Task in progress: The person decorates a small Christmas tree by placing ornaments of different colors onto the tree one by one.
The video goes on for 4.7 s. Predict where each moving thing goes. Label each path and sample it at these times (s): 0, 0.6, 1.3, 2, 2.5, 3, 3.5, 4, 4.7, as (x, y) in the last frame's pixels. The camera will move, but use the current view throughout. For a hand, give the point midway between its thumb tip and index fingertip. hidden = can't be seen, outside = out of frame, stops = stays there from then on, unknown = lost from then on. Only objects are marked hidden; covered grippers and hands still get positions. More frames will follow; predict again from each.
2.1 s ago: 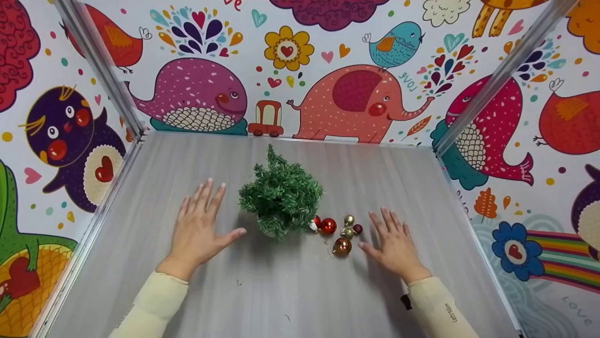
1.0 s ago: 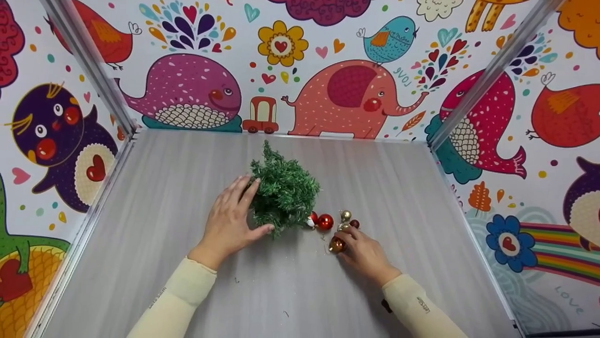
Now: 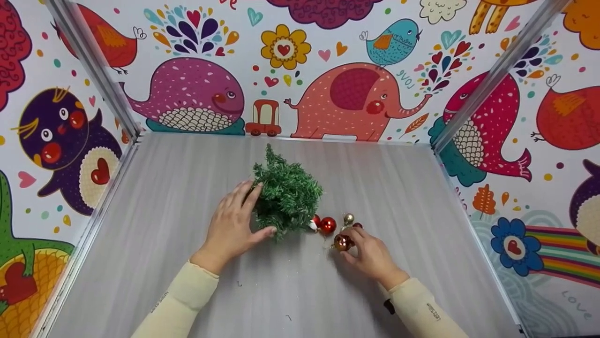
large copper ball ornament: (342, 242) (332, 236) (312, 231) (300, 227) (294, 229) (294, 231) (284, 248) (277, 247) (268, 246)
left hand: (268, 210) (269, 210) (270, 210) (269, 218) (280, 236) (270, 232) (267, 233) (270, 235) (265, 235)
right hand: (340, 248) (331, 240) (311, 236) (299, 233) (294, 235) (294, 238) (285, 252) (279, 241) (277, 238)

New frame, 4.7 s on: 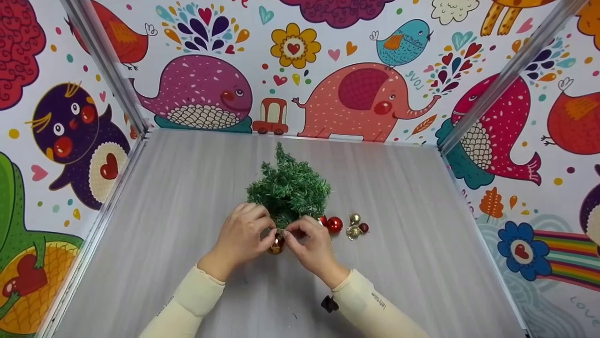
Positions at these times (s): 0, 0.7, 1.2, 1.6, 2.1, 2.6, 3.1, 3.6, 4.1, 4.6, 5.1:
left hand: (273, 233) (276, 227) (276, 224) (275, 225) (278, 225) (279, 214) (279, 213) (278, 213) (277, 213) (275, 213) (265, 209)
right hand: (285, 236) (290, 231) (290, 228) (288, 232) (291, 232) (305, 231) (341, 233) (362, 237) (353, 238) stops

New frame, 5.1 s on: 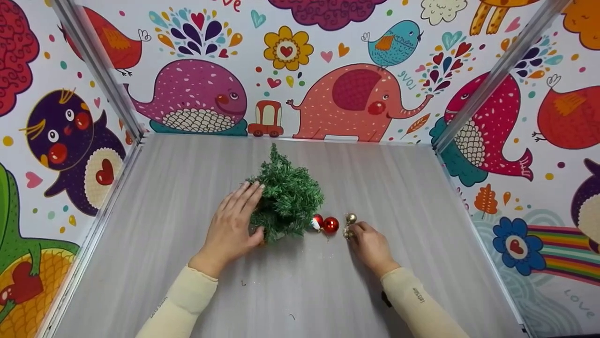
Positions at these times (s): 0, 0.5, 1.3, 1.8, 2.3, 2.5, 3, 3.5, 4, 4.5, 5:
small gold ball ornament: (349, 231) (348, 231) (348, 231) (349, 225) (323, 225) (310, 225) (292, 226) (285, 224) (283, 226) (283, 228) (282, 232)
left hand: (261, 211) (255, 208) (257, 209) (258, 209) (258, 210) (259, 210) (261, 210) (270, 227) stops
right hand: (350, 238) (350, 238) (350, 236) (348, 227) (324, 228) (314, 227) (296, 227) (289, 227) (288, 228) (288, 231) (282, 230)

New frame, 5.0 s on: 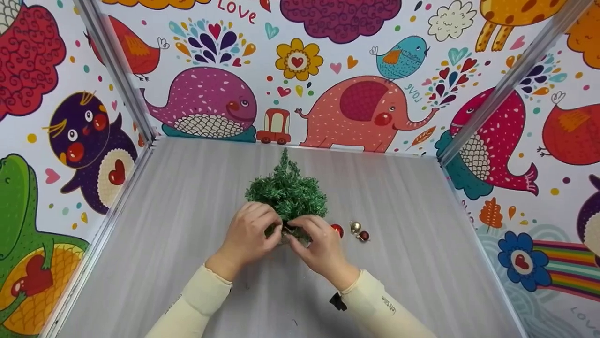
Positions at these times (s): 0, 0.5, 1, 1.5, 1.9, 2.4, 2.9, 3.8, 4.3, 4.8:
left hand: (279, 229) (282, 230) (277, 223) (278, 216) (279, 214) (277, 216) (287, 208) (286, 210) (286, 209) (276, 207)
right hand: (288, 234) (288, 233) (289, 225) (291, 218) (293, 216) (294, 220) (321, 230) (368, 239) (362, 239) (362, 239)

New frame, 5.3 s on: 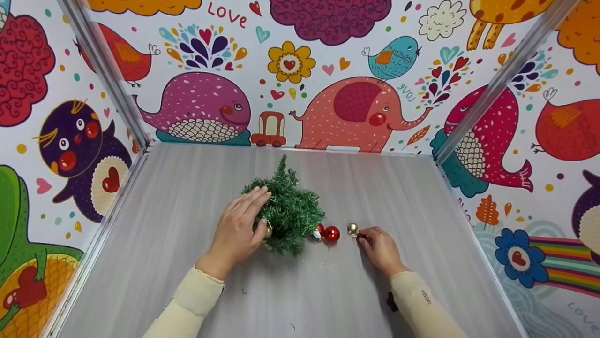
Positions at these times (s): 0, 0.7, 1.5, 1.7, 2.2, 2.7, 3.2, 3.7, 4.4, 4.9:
small dark red ball ornament: (361, 238) (361, 237) (362, 237) (363, 236) (348, 235) (328, 238) (307, 242) (294, 244) stops
left hand: (267, 210) (262, 208) (263, 209) (263, 209) (263, 210) (264, 211) (266, 213) (269, 218) (286, 243) (283, 241)
right hand: (360, 240) (360, 240) (361, 240) (360, 241) (348, 240) (330, 243) (310, 246) (300, 248) stops

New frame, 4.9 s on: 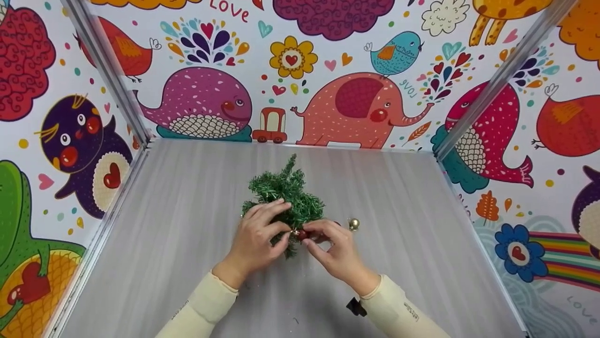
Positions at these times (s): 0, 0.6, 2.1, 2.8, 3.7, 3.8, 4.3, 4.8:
small dark red ball ornament: (301, 234) (299, 251) hidden (287, 249) (288, 249) (288, 249) (289, 250) hidden
left hand: (287, 236) (280, 239) (281, 250) (276, 242) (277, 240) (277, 240) (280, 239) (291, 233)
right hand: (304, 238) (299, 255) (288, 253) (294, 245) stops

